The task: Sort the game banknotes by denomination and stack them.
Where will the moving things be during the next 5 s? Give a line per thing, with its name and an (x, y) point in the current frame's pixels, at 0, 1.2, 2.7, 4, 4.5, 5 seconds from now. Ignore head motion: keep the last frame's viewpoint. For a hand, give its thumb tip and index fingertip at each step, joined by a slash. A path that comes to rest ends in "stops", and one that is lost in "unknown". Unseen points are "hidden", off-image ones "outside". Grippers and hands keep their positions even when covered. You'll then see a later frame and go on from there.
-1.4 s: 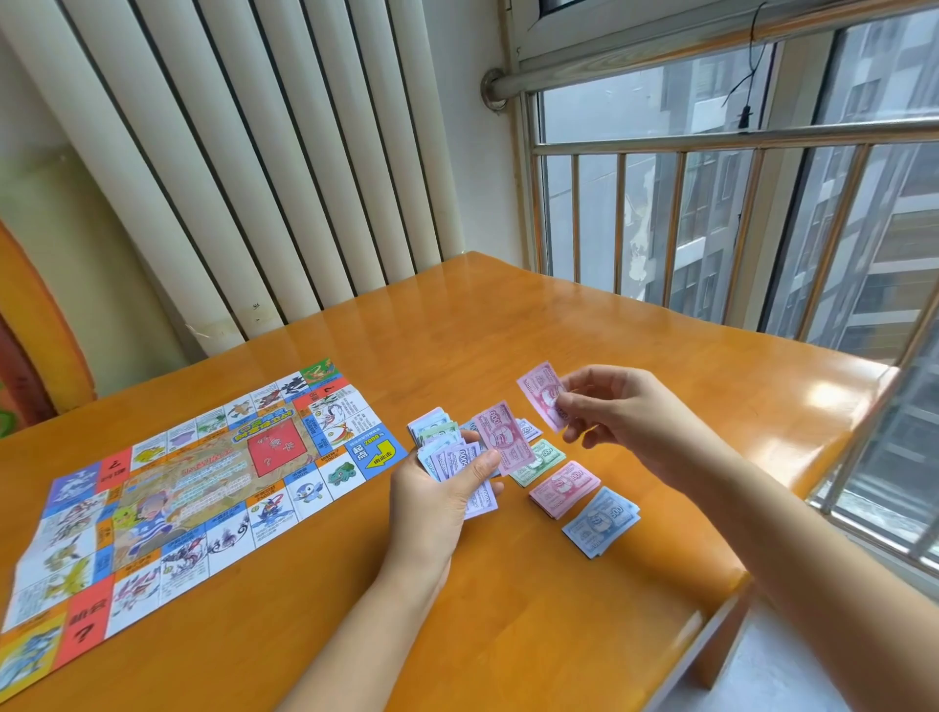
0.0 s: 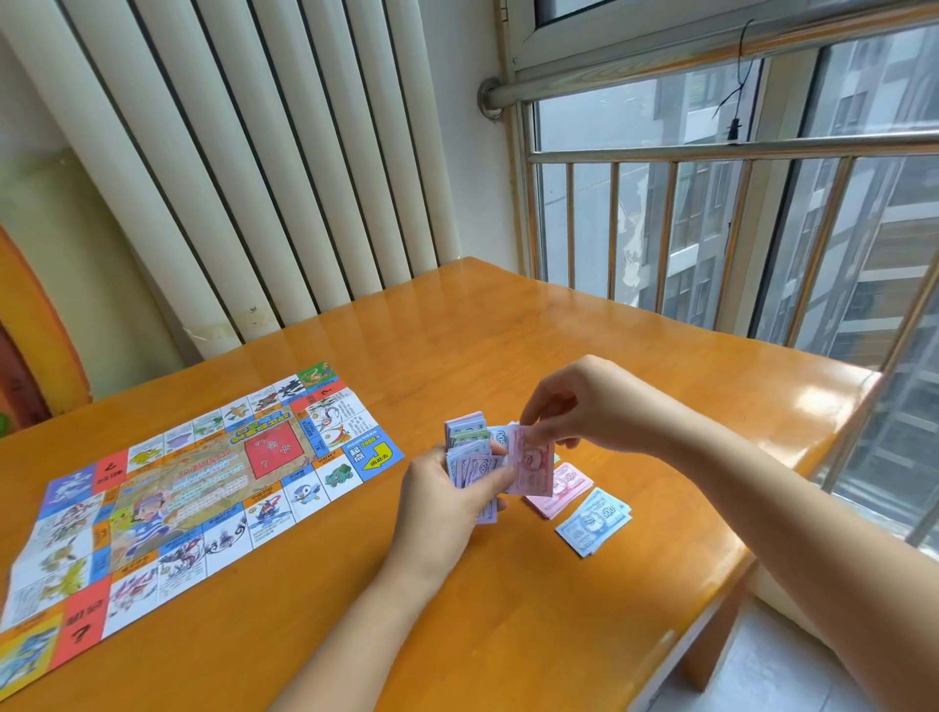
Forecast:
bunch of mixed game banknotes: (472, 460) (475, 479) (531, 503) (520, 517) (512, 514) (511, 511)
pink game banknote: (531, 461) (559, 489) stops
blue game banknote: hidden (503, 473) (592, 511) (586, 524) stops
left hand: (514, 469)/(502, 455) (515, 483)/(502, 469) (575, 518)/(567, 508) (557, 504)/(557, 520) (542, 494)/(549, 517) (539, 490)/(546, 513)
right hand: (524, 434)/(524, 428) (570, 455)/(587, 447) (591, 496)/(596, 499) (599, 501)/(622, 502) (606, 544)/(579, 503) (602, 534)/(579, 501)

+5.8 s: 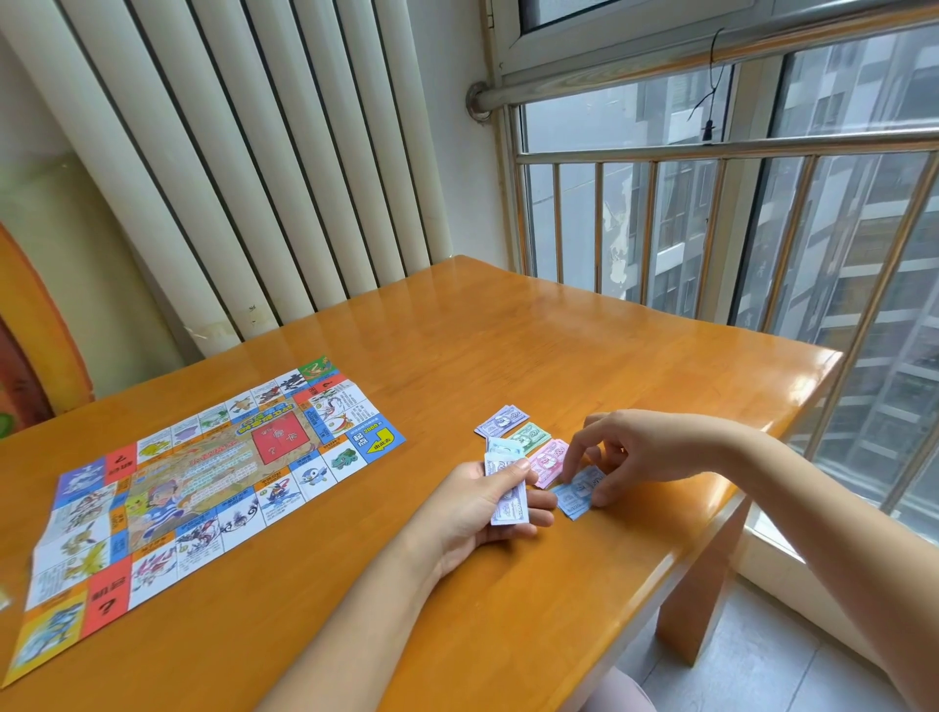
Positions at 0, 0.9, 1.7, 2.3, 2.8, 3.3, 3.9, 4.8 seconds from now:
bunch of mixed game banknotes: (508, 482) (494, 451) (438, 432) (405, 437) (421, 439) (428, 431) (455, 429) (460, 426)
purple game banknote: hidden (499, 444) (497, 408) (478, 390) (451, 401) (486, 379) (501, 418) (497, 418)
left hand: (531, 461)/(539, 481) (512, 442)/(519, 439) (460, 427)/(465, 419) (432, 427)/(415, 414) (449, 424)/(436, 410) (448, 423)/(454, 418) (468, 426)/(474, 439) (471, 419)/(479, 429)
right hand: (585, 504)/(557, 478) (514, 451)/(516, 429) (502, 393)/(496, 397) (494, 395)/(490, 392) (473, 402)/(472, 394) (500, 374)/(490, 372) (507, 399)/(492, 407) (500, 430)/(476, 416)

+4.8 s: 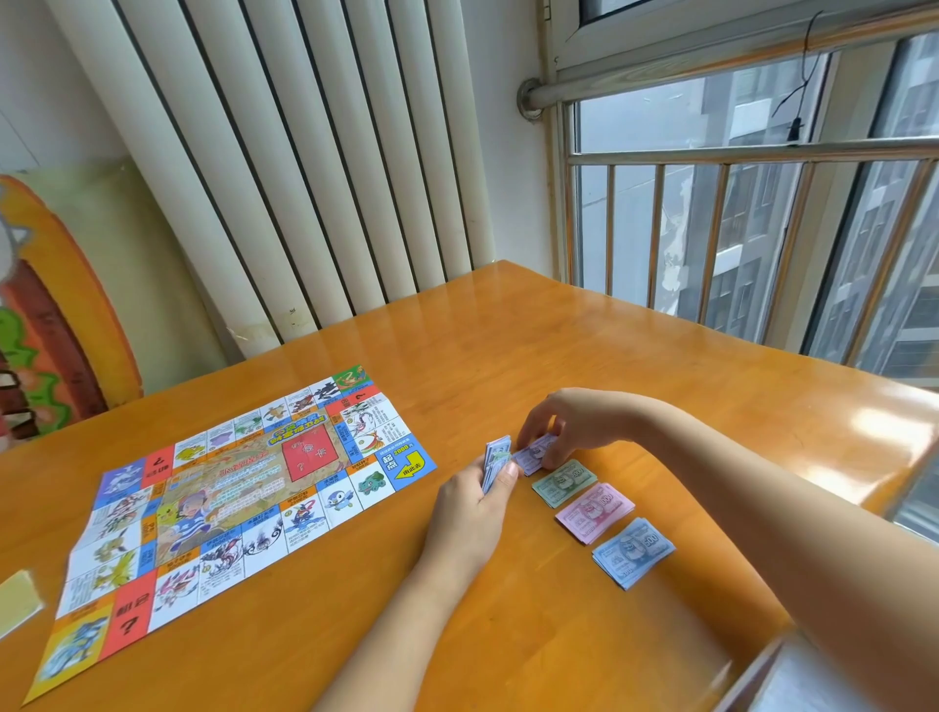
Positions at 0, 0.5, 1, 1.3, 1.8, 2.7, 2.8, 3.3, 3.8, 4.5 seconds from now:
bunch of mixed game banknotes: (496, 461) (458, 463) (475, 465) (488, 463) (470, 463) (484, 468) (484, 468) (490, 475) (481, 470) (472, 463)
few blue game banknotes: hidden hidden hidden (510, 449) (531, 428) (516, 447) (514, 442) (523, 438) (534, 436) (525, 437)
left hand: (509, 455)/(517, 465) (464, 434)/(493, 458) (486, 447)/(504, 437) (507, 460)/(514, 442) (497, 461)/(491, 440) (487, 440)/(511, 441) (509, 456)/(513, 443) (519, 482)/(519, 445) (510, 475)/(505, 446) (509, 468)/(491, 440)
right hand: (540, 465)/(514, 446) (522, 418)/(512, 416) (493, 484)/(517, 462) (511, 470)/(532, 473) (532, 443)/(524, 453) (526, 458)/(524, 468) (524, 458)/(523, 471) (521, 456)/(539, 448) (540, 445)/(536, 441) (523, 457)/(531, 452)

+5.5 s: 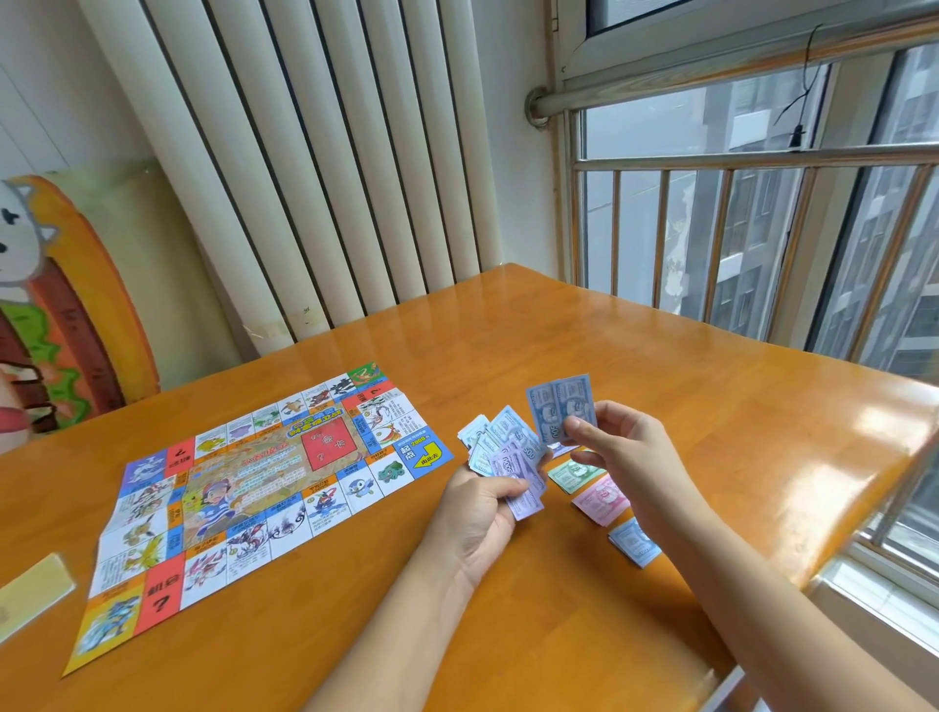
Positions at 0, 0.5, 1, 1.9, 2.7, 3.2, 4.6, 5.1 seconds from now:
bunch of mixed game banknotes: (505, 457) (508, 457) (504, 453) (449, 450) (465, 440) (518, 446) (602, 511) (572, 485)
few blue game banknotes: (562, 410) (546, 426) (556, 419) (512, 488) (527, 456) (602, 462) (649, 533) (645, 534)
left hand: (529, 484)/(528, 435) (536, 485)/(536, 432) (531, 469)/(532, 429) (494, 456)/(483, 464) (511, 462)/(500, 459) (568, 465)/(553, 469) (636, 553)/(608, 543) (609, 513)/(587, 508)
right hand: (565, 419)/(559, 418) (547, 444)/(562, 445) (561, 429)/(555, 425) (522, 481)/(515, 479) (543, 445)/(544, 450) (610, 445)/(610, 441) (658, 546)/(674, 509) (655, 521)/(678, 507)

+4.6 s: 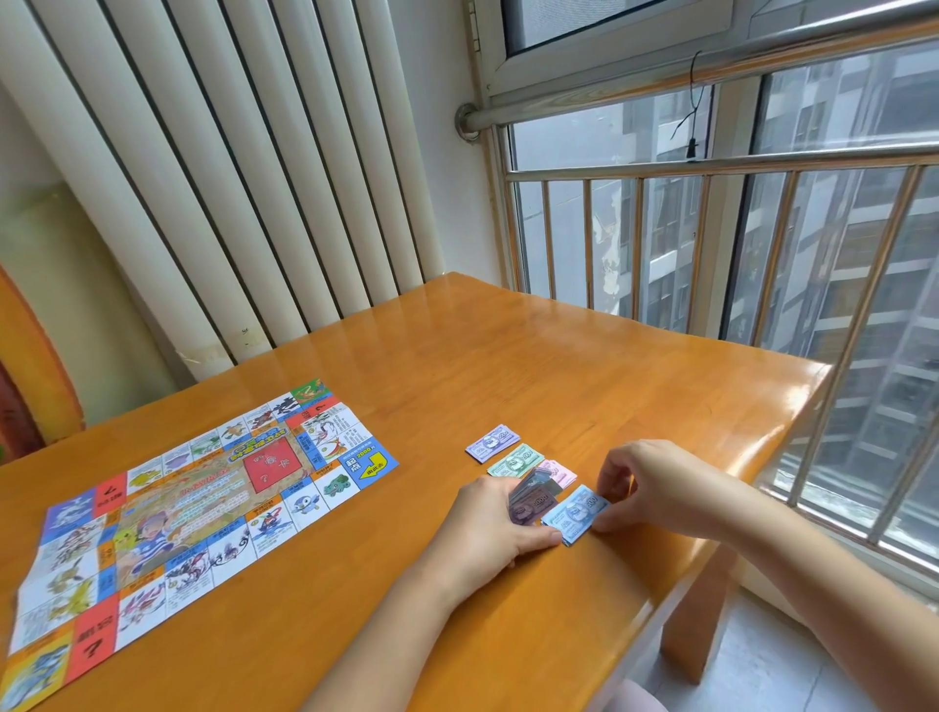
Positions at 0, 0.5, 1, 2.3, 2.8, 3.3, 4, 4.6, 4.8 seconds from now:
bunch of mixed game banknotes: (533, 498) (505, 478) (462, 465) (464, 454) (450, 442) (411, 452) (423, 457) stops
purple game banknotes: hidden hidden (466, 470) (512, 465) (501, 464) (491, 417) (490, 439) (483, 442) (482, 442)
green game banknote: hidden hidden hidden (488, 443) (470, 432) (413, 442) (424, 448) stops
left hand: (565, 533)/(537, 526) (539, 500)/(520, 497) (471, 451)/(491, 445) (493, 471)/(493, 450) (486, 457)/(479, 433) (426, 445)/(436, 446) (440, 449)/(453, 446) stops
right hand: (585, 524)/(597, 490) (580, 502)/(601, 487) (519, 447)/(536, 447) (510, 452)/(507, 444) (500, 456)/(507, 444) (492, 407)/(505, 416) (524, 413)/(506, 408) (506, 447)/(474, 434) (500, 446)/(474, 435)

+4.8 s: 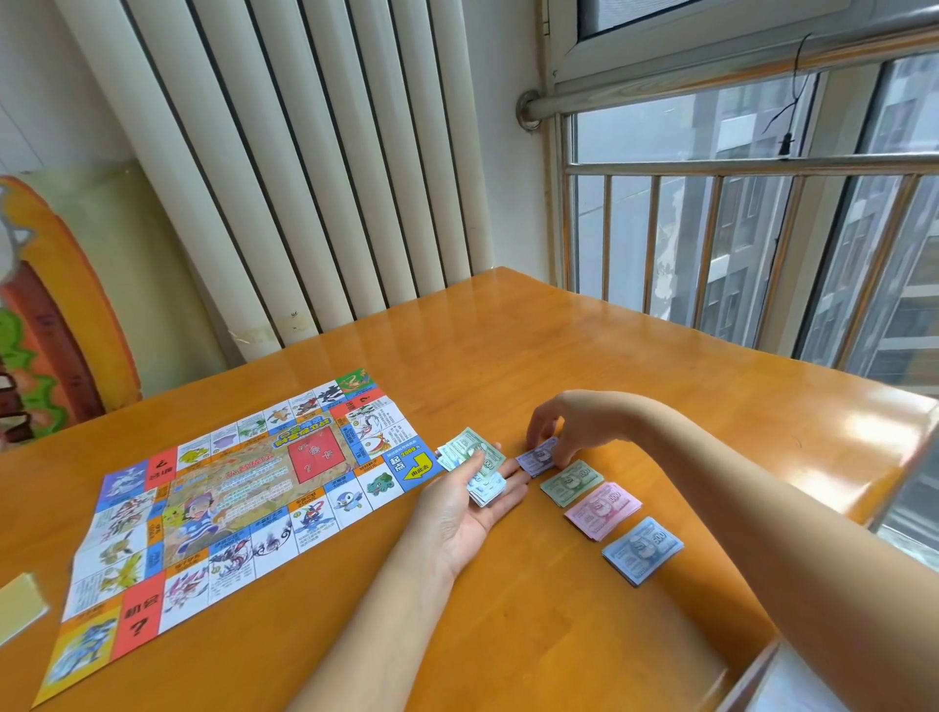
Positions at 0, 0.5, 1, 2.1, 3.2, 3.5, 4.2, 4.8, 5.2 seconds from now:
bunch of mixed game banknotes: (472, 465) (488, 457) (511, 472) (498, 483) (545, 482) (548, 483) (565, 491) (575, 506) (578, 508)
green game banknote: (472, 454) (519, 451) (602, 430) (570, 476) hidden hidden hidden hidden hidden
blue game banknote: hidden hidden (514, 472) (501, 480) (599, 461) (648, 441) (667, 480) (652, 504) (665, 504)
left hand: (490, 458)/(509, 452) (527, 464)/(522, 459) (524, 465)/(552, 468) (507, 482)/(534, 490) (559, 474)/(589, 475) (569, 484)/(593, 475) (610, 500)/(597, 472) (647, 520)/(643, 503) (610, 523)/(619, 497)
right hand: (555, 461)/(526, 446) (524, 430)/(524, 429) (586, 421)/(584, 435) (580, 462)/(602, 473) (588, 449)/(596, 463) (641, 455)/(636, 448) (668, 517)/(646, 491) (642, 527)/(639, 530) (660, 523)/(660, 522)

